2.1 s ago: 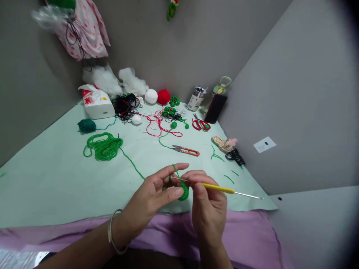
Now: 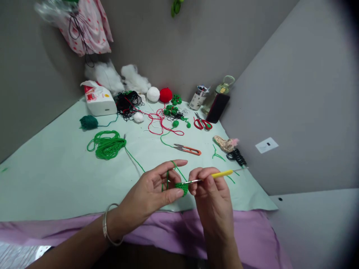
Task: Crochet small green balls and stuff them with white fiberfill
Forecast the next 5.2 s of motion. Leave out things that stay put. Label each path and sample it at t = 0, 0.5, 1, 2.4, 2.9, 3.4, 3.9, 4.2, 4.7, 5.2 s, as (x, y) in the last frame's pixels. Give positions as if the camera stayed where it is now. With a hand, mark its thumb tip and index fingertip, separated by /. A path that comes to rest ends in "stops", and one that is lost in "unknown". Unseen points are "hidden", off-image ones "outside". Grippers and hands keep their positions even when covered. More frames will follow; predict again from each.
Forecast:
yellow-handled crochet hook: (219, 175) (227, 194) (216, 216) (222, 175) (197, 231) (218, 200) (220, 181) (221, 176) (227, 196) (226, 192)
small green crochet piece: (182, 189) (176, 184) (182, 189) (180, 185) (180, 186) (182, 182) (184, 188) (178, 186) (174, 185) (181, 188)
left hand: (186, 189)/(186, 162) (179, 185)/(184, 162) (186, 182)/(187, 164) (185, 188)/(183, 158) (185, 183)/(181, 159) (188, 182)/(185, 157) (188, 188)/(189, 164) (185, 189)/(184, 161) (177, 185)/(189, 169) (185, 184)/(185, 162)
right hand: (208, 173)/(200, 180) (200, 189)/(190, 192) (191, 195)/(185, 189) (208, 175)/(201, 181) (185, 193)/(177, 189) (191, 185)/(185, 181) (199, 177)/(193, 179) (206, 176)/(198, 181) (197, 190)/(188, 191) unknown

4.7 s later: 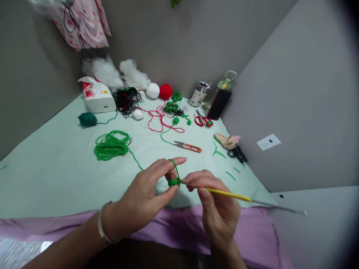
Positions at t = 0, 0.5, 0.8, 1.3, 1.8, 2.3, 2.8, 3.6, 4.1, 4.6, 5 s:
yellow-handled crochet hook: (227, 194) (226, 190) (226, 187) (220, 179) (220, 177) (218, 188) (221, 179) (226, 182) (228, 179) (208, 230) (225, 184)
small green crochet piece: (174, 182) (181, 186) (182, 190) (178, 184) (176, 188) (184, 188) (180, 184) (177, 184) (178, 185) (177, 181) (181, 186)
left hand: (177, 182)/(189, 166) (185, 182)/(185, 159) (185, 186)/(190, 164) (182, 183)/(183, 157) (180, 186)/(187, 158) (186, 190)/(189, 161) (185, 188)/(186, 160) (181, 186)/(184, 157) (180, 187)/(185, 161) (183, 182)/(179, 153) (183, 181)/(186, 159)

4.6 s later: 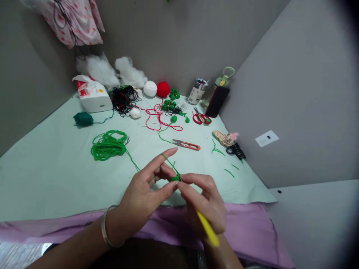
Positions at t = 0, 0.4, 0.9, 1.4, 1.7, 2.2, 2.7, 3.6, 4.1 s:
yellow-handled crochet hook: (206, 227) (223, 181) (232, 184) (219, 171) (224, 188) (230, 189) (218, 210) (219, 183) (216, 174)
left hand: (181, 180)/(177, 151) (181, 179)/(184, 158) (179, 173)/(187, 160) (183, 186)/(185, 160) (173, 181)/(184, 160) (179, 182)/(183, 158) (174, 179)/(186, 161) (184, 181)/(188, 160) (183, 182)/(184, 156)
right hand: (178, 193)/(174, 186) (205, 179)/(196, 180) (208, 179)/(199, 176) (205, 171)/(197, 175) (196, 182)/(187, 183) (205, 182)/(197, 183) (189, 191)/(177, 190) (199, 177)/(191, 178) (197, 171)/(190, 171)

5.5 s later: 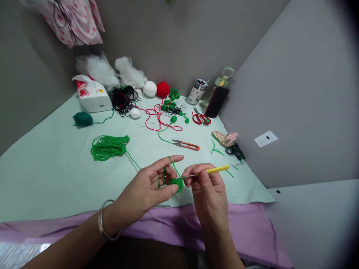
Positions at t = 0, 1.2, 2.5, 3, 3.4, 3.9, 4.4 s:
yellow-handled crochet hook: (215, 170) (226, 178) (216, 179) (218, 175) (224, 183) (186, 224) (219, 184)
left hand: (181, 186)/(183, 158) (178, 183)/(186, 161) (182, 186)/(175, 144) (181, 187)/(171, 144) (178, 184)/(171, 145) (183, 184)/(172, 149) (184, 182)/(180, 152)
right hand: (203, 169)/(195, 174) (207, 176)/(199, 179) (200, 177)/(192, 180) (207, 174)/(199, 178) (203, 180)/(196, 182) (177, 192)/(171, 189) (198, 179)/(191, 179)

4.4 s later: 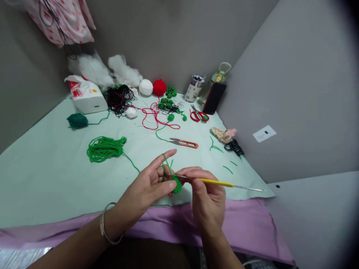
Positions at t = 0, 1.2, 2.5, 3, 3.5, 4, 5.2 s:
yellow-handled crochet hook: (216, 182) (210, 183) (211, 161) (222, 168) (205, 221) (197, 232) (218, 175)
small green crochet piece: (176, 185) (180, 193) (176, 172) (172, 180) (172, 172) (177, 183) (182, 183)
left hand: (181, 181)/(177, 151) (182, 191)/(172, 146) (180, 174)/(175, 140) (175, 184)/(179, 149) (170, 173)/(178, 151) (183, 179)/(181, 154) (182, 181)/(184, 157)
right hand: (195, 177)/(187, 178) (187, 187)/(183, 186) (196, 159)/(188, 162) (204, 168)/(193, 175) (182, 188)/(174, 179) (180, 192)/(172, 186) (195, 170)/(187, 172)

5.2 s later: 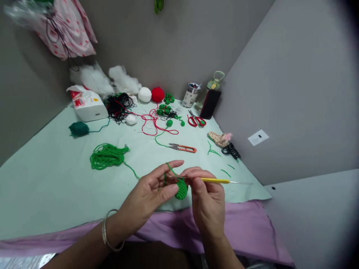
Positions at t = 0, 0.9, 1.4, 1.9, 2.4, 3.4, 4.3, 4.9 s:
yellow-handled crochet hook: (214, 181) (218, 215) (223, 205) (188, 223) (212, 177) (217, 203) (202, 228) (223, 191)
small green crochet piece: (181, 189) (170, 185) (172, 188) (172, 180) (179, 190) (168, 187) (171, 190) (173, 190)
left hand: (181, 187)/(183, 164) (171, 185)/(175, 159) (175, 182)/(178, 162) (177, 181)/(179, 162) (180, 192)/(182, 164) (170, 186)/(179, 165) (173, 190)/(183, 173) (177, 192)/(180, 164)
right hand: (193, 177)/(186, 178) (191, 196)/(180, 194) (194, 192)/(183, 188) (178, 191)/(171, 184) (194, 175)/(187, 178) (186, 194)/(176, 198) (182, 195)/(172, 193) (201, 191)/(191, 194)

